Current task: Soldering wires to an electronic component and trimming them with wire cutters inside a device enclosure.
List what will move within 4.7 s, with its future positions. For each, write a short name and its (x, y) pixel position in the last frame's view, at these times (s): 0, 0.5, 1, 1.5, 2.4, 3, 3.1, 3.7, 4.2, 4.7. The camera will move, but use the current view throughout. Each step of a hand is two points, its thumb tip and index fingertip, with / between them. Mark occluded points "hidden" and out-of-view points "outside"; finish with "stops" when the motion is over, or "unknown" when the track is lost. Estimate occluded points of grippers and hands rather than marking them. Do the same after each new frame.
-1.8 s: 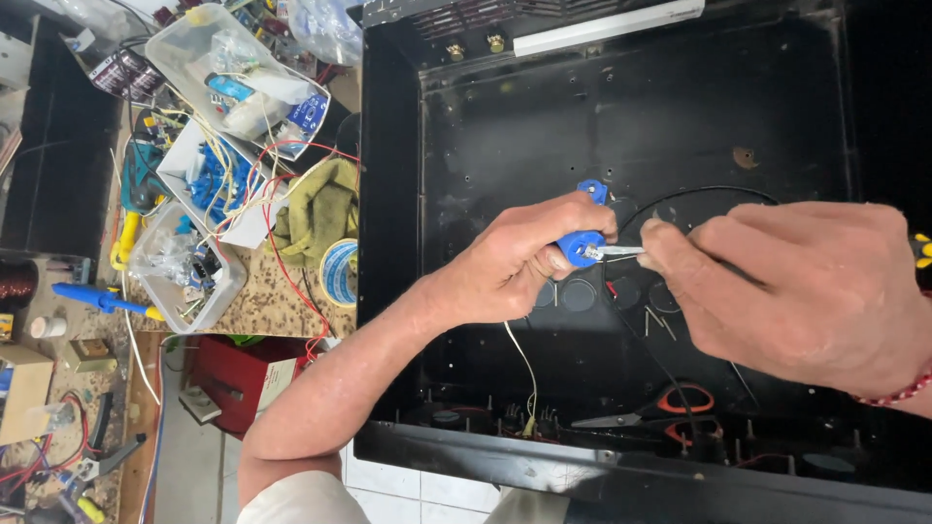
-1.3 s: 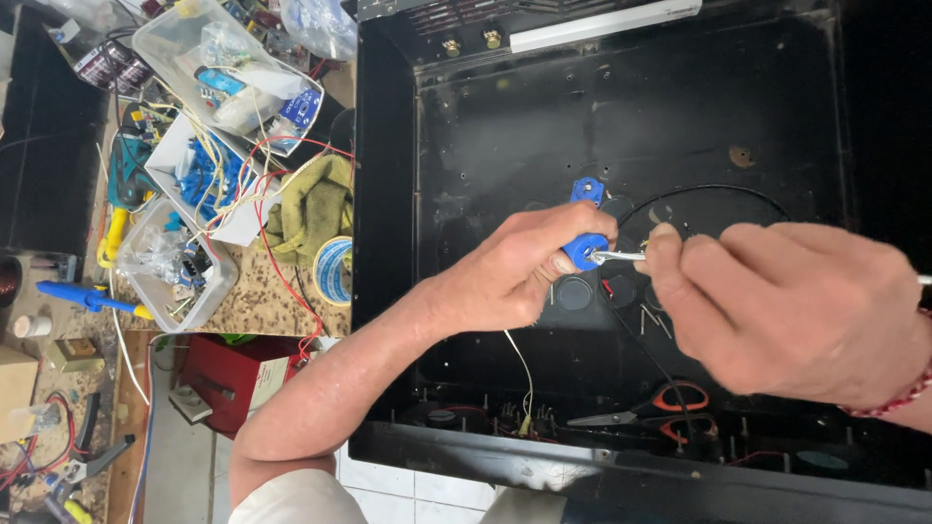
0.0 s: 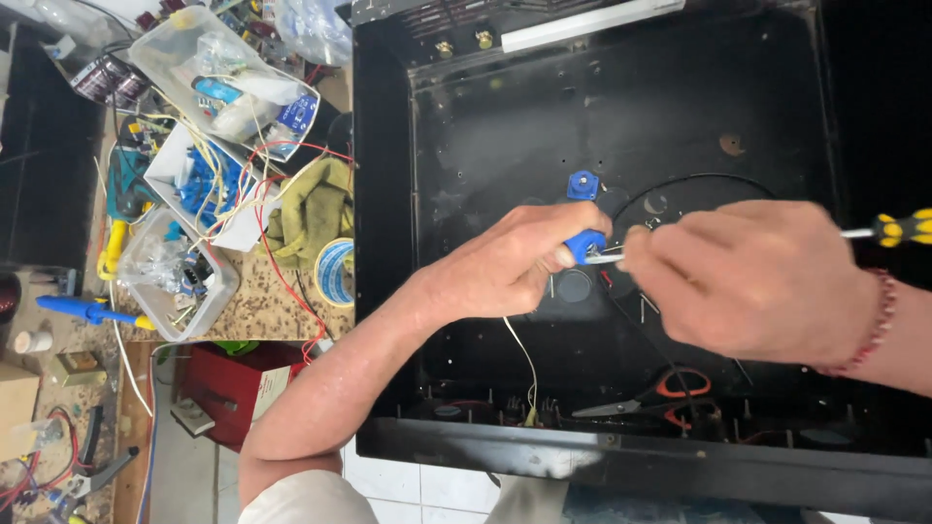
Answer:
blue socket connector: (585, 245) (587, 253) (587, 270) (599, 324) (597, 328) (598, 369) (597, 366) (601, 383) (601, 370) (601, 308)
long screwdriver with yellow and black striped handle: (801, 237) (827, 230) (804, 220) (752, 201) (749, 219) (723, 231) (736, 239) (733, 250) (790, 296) (796, 290)
left hand: (574, 250)/(595, 250) (586, 252)/(598, 253) (584, 263)/(566, 281) (561, 309)/(604, 337) (569, 319)/(571, 333) (577, 359)/(555, 359) (577, 359)/(555, 359) (584, 371)/(567, 374) (598, 364)/(585, 387) (603, 281)/(627, 322)
right hand: (663, 238)/(651, 246) (702, 225)/(663, 233) (656, 222)/(646, 235) (682, 282)/(681, 298) (685, 322)/(700, 322) (646, 324)/(656, 325) (649, 326)/(677, 341) (641, 360)/(667, 353) (661, 359)/(685, 366) (637, 306)/(659, 311)

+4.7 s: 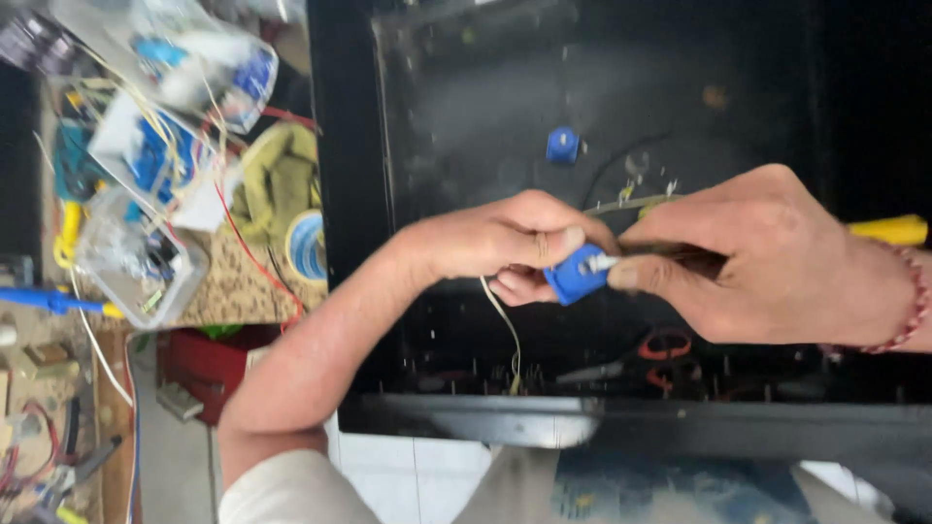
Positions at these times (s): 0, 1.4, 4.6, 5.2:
blue socket connector: (578, 272) (807, 134) (762, 181) (765, 182)
long screwdriver with yellow and black striped handle: (779, 245) (751, 255) (741, 275) (745, 274)
left hand: (579, 243)/(605, 286) (796, 116)/(848, 121) (783, 137)/(776, 189) (780, 137)/(779, 190)
right hand: (616, 269)/(639, 273) (736, 292)/(787, 271) outside outside

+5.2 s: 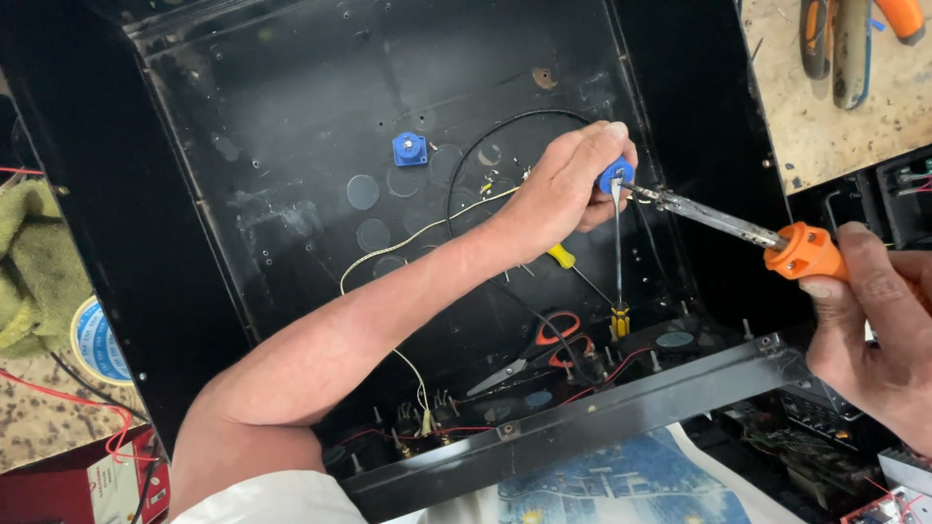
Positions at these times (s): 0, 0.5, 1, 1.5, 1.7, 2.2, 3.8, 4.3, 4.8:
long screwdriver with yellow and black striped handle: (619, 271) (625, 268) (624, 269) (623, 269) (624, 269) (627, 270) (635, 271) (638, 259) (610, 276)
left hand: (620, 130)/(629, 181) (621, 125)/(628, 173) (617, 124)/(623, 177) (614, 126)/(617, 182) (617, 125)/(622, 183) (615, 127)/(599, 193) (631, 133)/(626, 190) (634, 131)/(633, 174) (632, 130)/(626, 180)

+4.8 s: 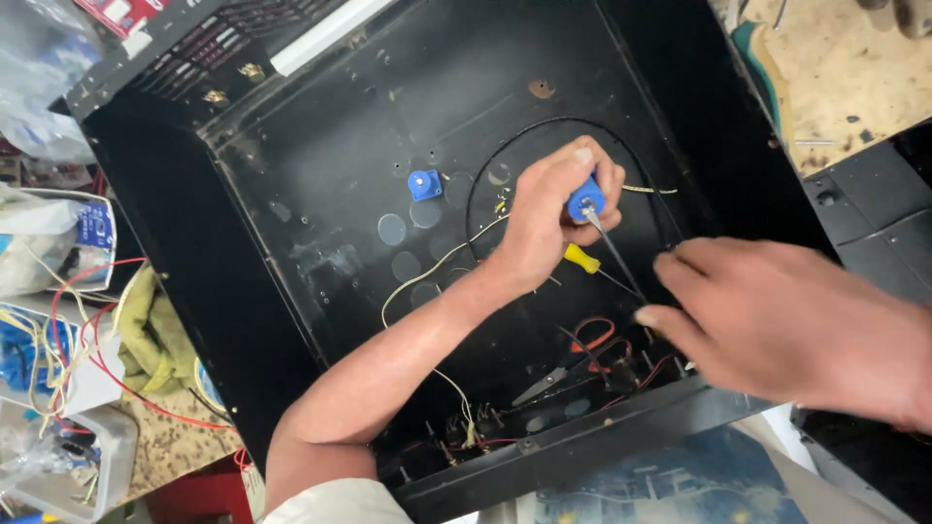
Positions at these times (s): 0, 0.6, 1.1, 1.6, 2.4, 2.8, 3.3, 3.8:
blue socket connector: (585, 201) (505, 196) (502, 199) (515, 199) (517, 148) (475, 109) (511, 131) (569, 71)
long screwdriver with yellow and black striped handle: (632, 284) (663, 254) (673, 254) (711, 229) (757, 225) (734, 198) (722, 240) outside
left hand: (593, 153)/(604, 199) (466, 110)/(522, 165) (478, 108)/(531, 180) (487, 111)/(545, 176) (503, 207)/(575, 83) (467, 163)/(528, 43) (501, 184)/(580, 54) (574, 112)/(592, 16)
right hand: (648, 316)/(697, 308) (662, 269)/(704, 319) (665, 270)/(697, 290) (686, 223)/(740, 248) (764, 224)/(747, 187) (744, 195)/(704, 146) (712, 265)/(643, 220) outside

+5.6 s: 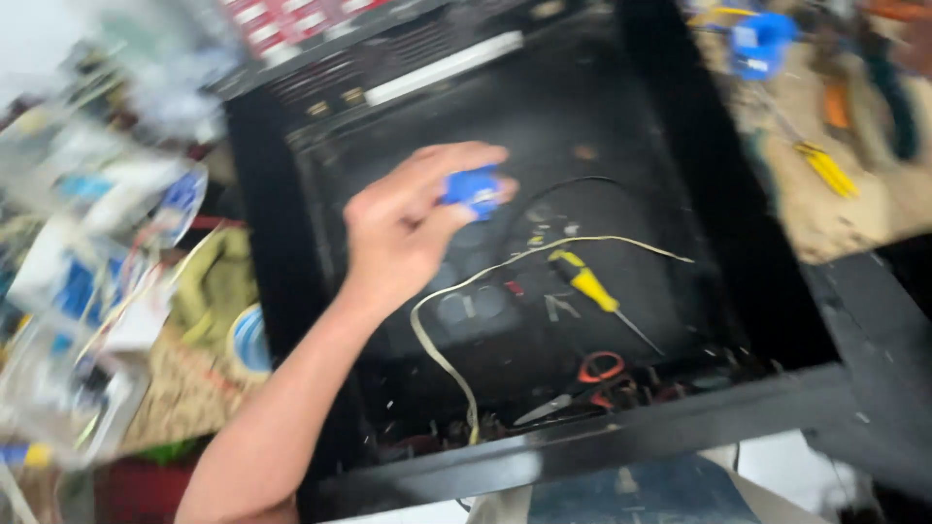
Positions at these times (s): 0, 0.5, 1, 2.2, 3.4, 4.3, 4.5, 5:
blue socket connector: (472, 191) (457, 209) (436, 211) (464, 233) (466, 234) (457, 240) (451, 227) (465, 239)
orange and grey wire cutters: (845, 84) (828, 39) (814, 0) (528, 313) (538, 318) (503, 343) (516, 332) (552, 314)
left hand: (480, 200)/(492, 165) (466, 220)/(466, 186) (432, 225)/(450, 183) (434, 235)/(460, 206) (435, 239)/(473, 222) (451, 239)/(456, 215) (435, 226)/(452, 191) (439, 225)/(472, 212)

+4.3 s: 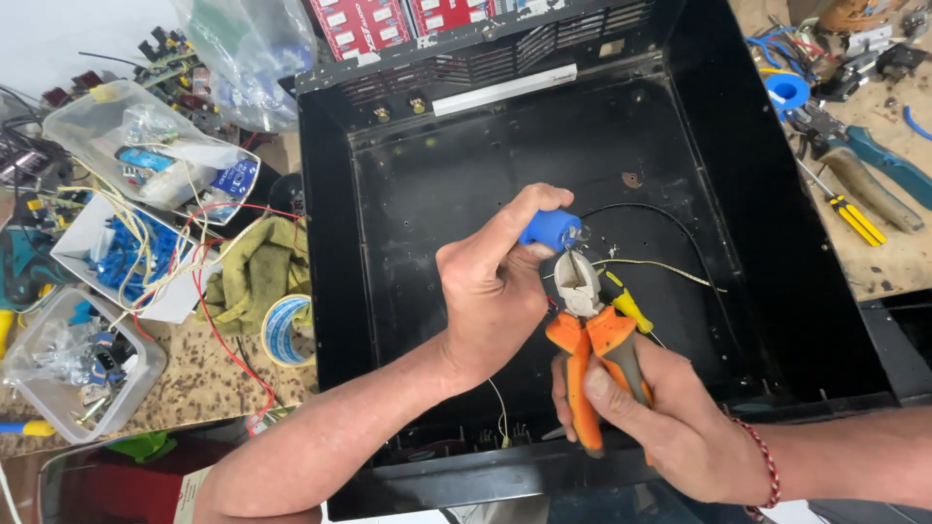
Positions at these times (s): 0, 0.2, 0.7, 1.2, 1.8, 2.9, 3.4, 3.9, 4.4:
blue socket connector: (552, 229) (545, 217) (559, 228) (560, 234) (563, 233) (577, 257) (590, 323) (577, 238) (592, 233)
orange and grey wire cutters: (590, 327) (596, 322) (625, 312) (624, 309) (630, 306) (650, 326) (678, 366) (722, 262) (706, 214)
left hand: (540, 229)/(562, 202) (526, 216)/(557, 181) (532, 215)/(575, 201) (512, 234)/(576, 216) (518, 237)/(582, 205) (550, 250)/(594, 225) (531, 282)/(612, 296) (574, 243)/(599, 226) (587, 245)/(609, 240)
right hand: (588, 372)/(568, 405) (615, 374)/(576, 363) (657, 353)/(603, 350) (660, 346)/(607, 353) (651, 338)/(608, 352) (692, 345)/(622, 374) (712, 371)/(699, 431) (702, 310)/(729, 287) (700, 262)/(733, 198)

